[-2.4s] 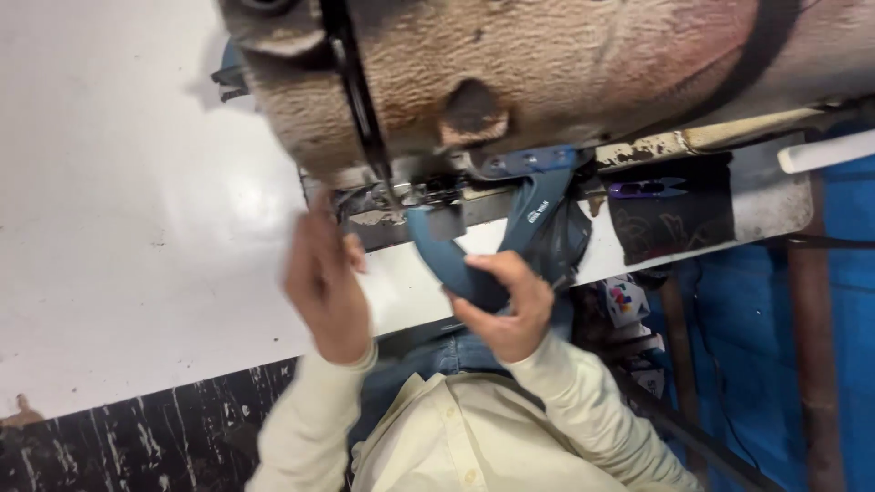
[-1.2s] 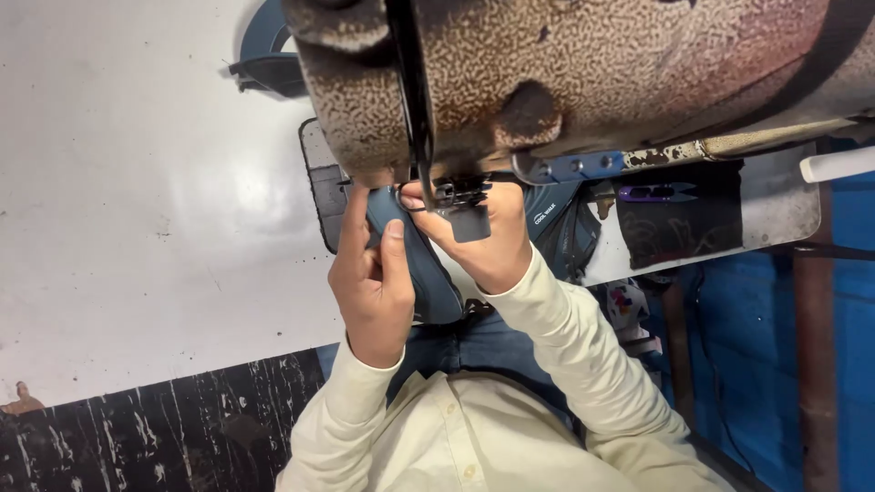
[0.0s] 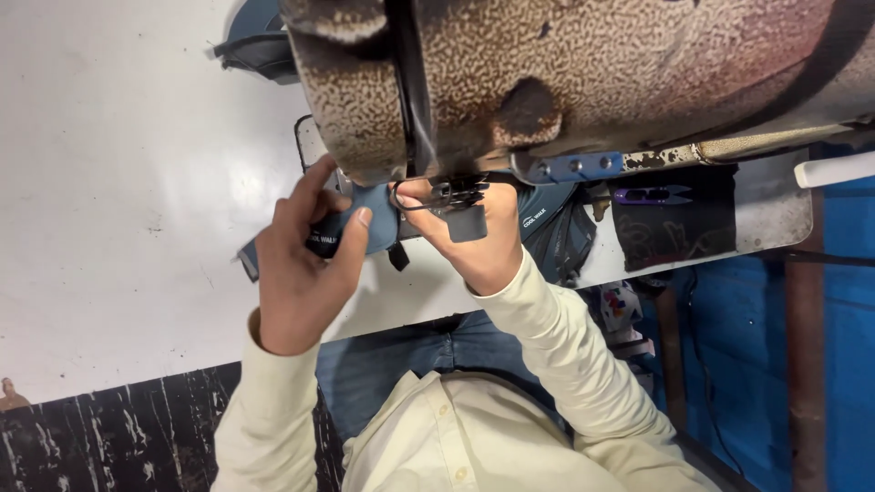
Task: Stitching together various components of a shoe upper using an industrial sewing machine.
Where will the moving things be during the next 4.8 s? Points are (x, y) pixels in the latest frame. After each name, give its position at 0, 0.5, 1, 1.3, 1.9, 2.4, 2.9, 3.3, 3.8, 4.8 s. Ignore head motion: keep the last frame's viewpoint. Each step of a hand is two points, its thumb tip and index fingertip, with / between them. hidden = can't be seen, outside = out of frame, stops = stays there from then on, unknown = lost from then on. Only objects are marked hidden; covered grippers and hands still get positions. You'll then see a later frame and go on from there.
blue curved shoe upper piece: (366, 219) (314, 174) (265, 83) (246, 83) (292, 86) (277, 87) (316, 150) (337, 165) (366, 220) (290, 33)
blue curved shoe upper piece: hidden hidden hidden hidden hidden (532, 196) (532, 196) (532, 196) (480, 271) (404, 278)
left hand: (359, 218)/(329, 160) (357, 151)/(317, 81) (370, 179)/(367, 151) (354, 176)/(353, 148) (366, 198)/(362, 148) (370, 174)/(367, 160) (369, 202)/(354, 166) (389, 251)/(352, 205) (377, 256)/(327, 196) (370, 251)/(356, 204)
right hand: (408, 204)/(404, 187) (404, 204)/(405, 186) (577, 198)/(583, 183) (803, 206)/(806, 192) (816, 212)/(814, 185) (629, 269)/(632, 213) (394, 212)/(392, 190) (396, 205)/(397, 189) (450, 209)/(446, 188) (425, 233)/(421, 206)

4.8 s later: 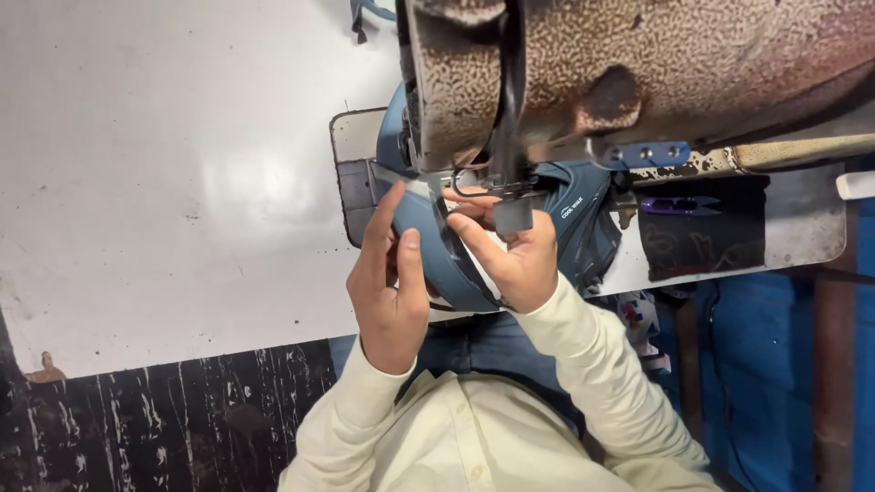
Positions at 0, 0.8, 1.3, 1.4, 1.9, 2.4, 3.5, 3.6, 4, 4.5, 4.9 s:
blue curved shoe upper piece: (444, 262) (449, 255) (432, 246) (429, 238) (413, 209) (367, 74) (369, 125) (370, 121) (379, 133) (404, 197) (400, 196)
left hand: (409, 236)/(397, 190) (433, 269)/(386, 210) (421, 268)/(390, 210) (417, 258)/(391, 199) (395, 196)/(373, 131) (393, 153)/(376, 94) (405, 182)/(398, 144) (405, 185)/(399, 141) (402, 170)/(408, 140) (409, 200)/(399, 170) (417, 234)/(385, 191)
right hand: (461, 223)/(458, 196) (443, 201)/(438, 182) (441, 200)/(439, 182) (443, 200)/(441, 181) (442, 197)/(443, 179) (449, 197)/(446, 183) (835, 229)/(828, 213) (841, 227)/(833, 213) (630, 239)/(636, 211) (440, 204)/(436, 182) (434, 207)/(435, 191)

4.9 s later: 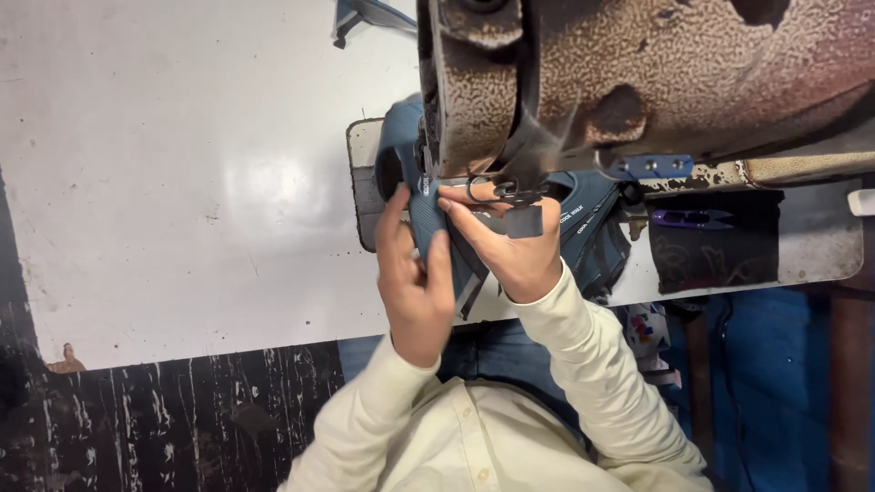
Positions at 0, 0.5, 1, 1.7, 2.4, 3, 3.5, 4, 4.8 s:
blue curved shoe upper piece: (421, 198) (428, 211) (418, 180) (404, 133) hidden hidden hidden hidden hidden
blue curved shoe upper piece: (581, 205) (531, 253) (562, 229) (453, 278) (428, 239) (417, 200) (362, 91) (340, 115) (384, 91)
left hand: (436, 236)/(407, 193) (430, 252)/(395, 193) (411, 185)/(406, 137) (426, 234)/(408, 184) (424, 266)/(393, 205) (403, 189)/(385, 127) (411, 180)/(407, 139) (408, 171)/(405, 145) (408, 194)/(421, 161)
right hand: (453, 210)/(454, 194) (545, 167)/(558, 152) (542, 244)/(571, 210) (453, 219)/(449, 198) (451, 207)/(451, 192) (448, 205)/(450, 190) (488, 204)/(486, 190) (853, 253)/(847, 230) (777, 293)/(828, 266)

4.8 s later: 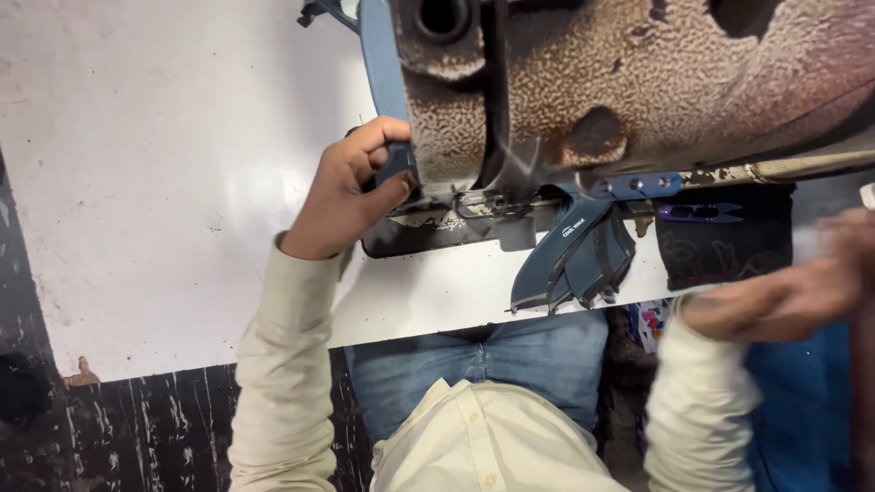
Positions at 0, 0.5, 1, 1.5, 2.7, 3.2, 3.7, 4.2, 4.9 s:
blue curved shoe upper piece: (384, 82) (348, 169) (384, 137) (403, 132) (320, 101) stops
blue curved shoe upper piece: (554, 249) (554, 249) (554, 249) (554, 249) (474, 305) (459, 289) (466, 275) (444, 250) (436, 213)
left hand: (412, 188)/(424, 154) (415, 190)/(410, 174) (433, 222)/(423, 190) (425, 251)/(393, 199) (441, 291)/(426, 261) (434, 262)/(414, 215) (433, 214)/(417, 170) (439, 270)/(417, 227) (424, 178)/(407, 121)
right hand: (794, 278)/(848, 249) (462, 218)/(460, 191) (455, 208)/(453, 188) (454, 210)/(452, 191) (480, 331)/(503, 273) (474, 241)/(469, 208) (463, 215)/(464, 193) (462, 219)/(464, 203) (464, 216)/(466, 202)

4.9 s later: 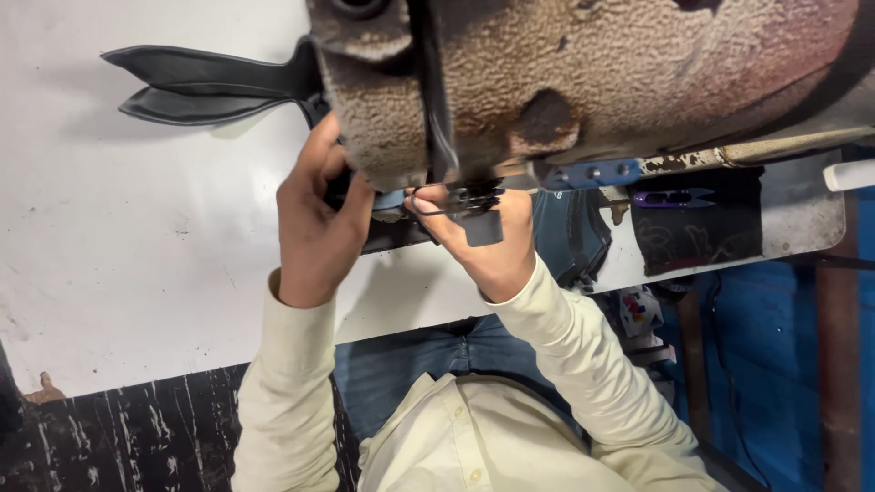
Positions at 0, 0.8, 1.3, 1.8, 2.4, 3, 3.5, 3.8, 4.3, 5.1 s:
blue curved shoe upper piece: (386, 202) (286, 108) (274, 104) (320, 106) (287, 149) (352, 155) (383, 216) (385, 213) (344, 173) (341, 128)
blue curved shoe upper piece: hidden (527, 234) (527, 234) (527, 234) (527, 234) (527, 234) (527, 234) (541, 241) (540, 238) (412, 277)
left hand: (374, 166)/(350, 106) (381, 179)/(376, 150) (368, 160)/(367, 135) (375, 189)/(370, 145) (386, 181)/(379, 175) (382, 198)/(369, 167) (414, 273)/(362, 221) (388, 242)/(348, 183) (366, 201)/(346, 149) (384, 209)/(357, 159)
right hand: (418, 205)/(419, 190) (574, 186)/(583, 166) (826, 214)/(811, 206) (816, 218)/(818, 190) (546, 251)/(548, 216) (411, 209)/(410, 188) (419, 205)/(422, 190) (508, 155)/(517, 121) (520, 248)/(552, 214) (411, 206)/(409, 184)

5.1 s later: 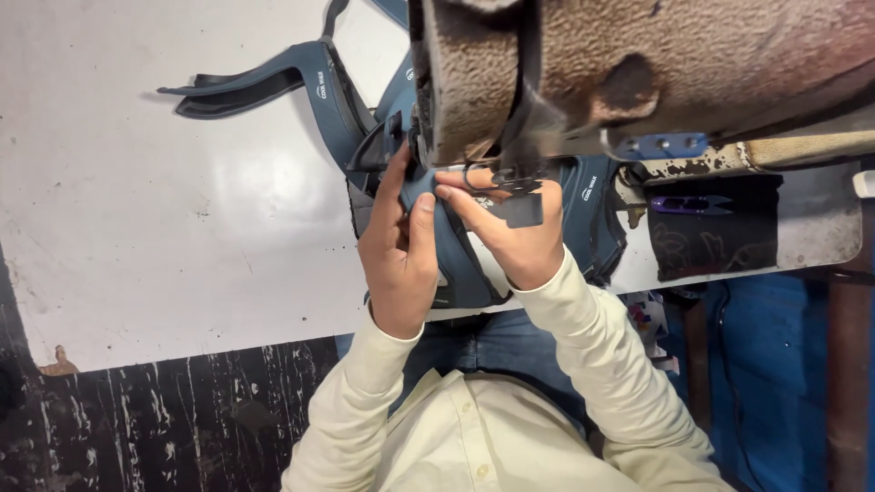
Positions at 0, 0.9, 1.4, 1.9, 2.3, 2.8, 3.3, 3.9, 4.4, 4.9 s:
blue curved shoe upper piece: (458, 262) (432, 207) (389, 160) (356, 92) (353, 98) (372, 104) (364, 90) (387, 152) (447, 213) (439, 190)
left hand: (424, 198)/(403, 147) (406, 209)/(390, 149) (411, 147)/(383, 82) (427, 176)/(417, 134) (415, 161)/(414, 122) (420, 181)/(419, 142) (422, 173)/(419, 150) (423, 191)/(412, 162) (454, 268)/(407, 213) (417, 212)/(386, 150)
right hand: (452, 197)/(450, 175) (449, 193)/(451, 176) (455, 188)/(457, 178) (696, 200)/(686, 192) outside (851, 234)/outside (651, 275)/(666, 216) (453, 205)/(453, 189) (460, 198)/(462, 185) (536, 181)/(547, 156)

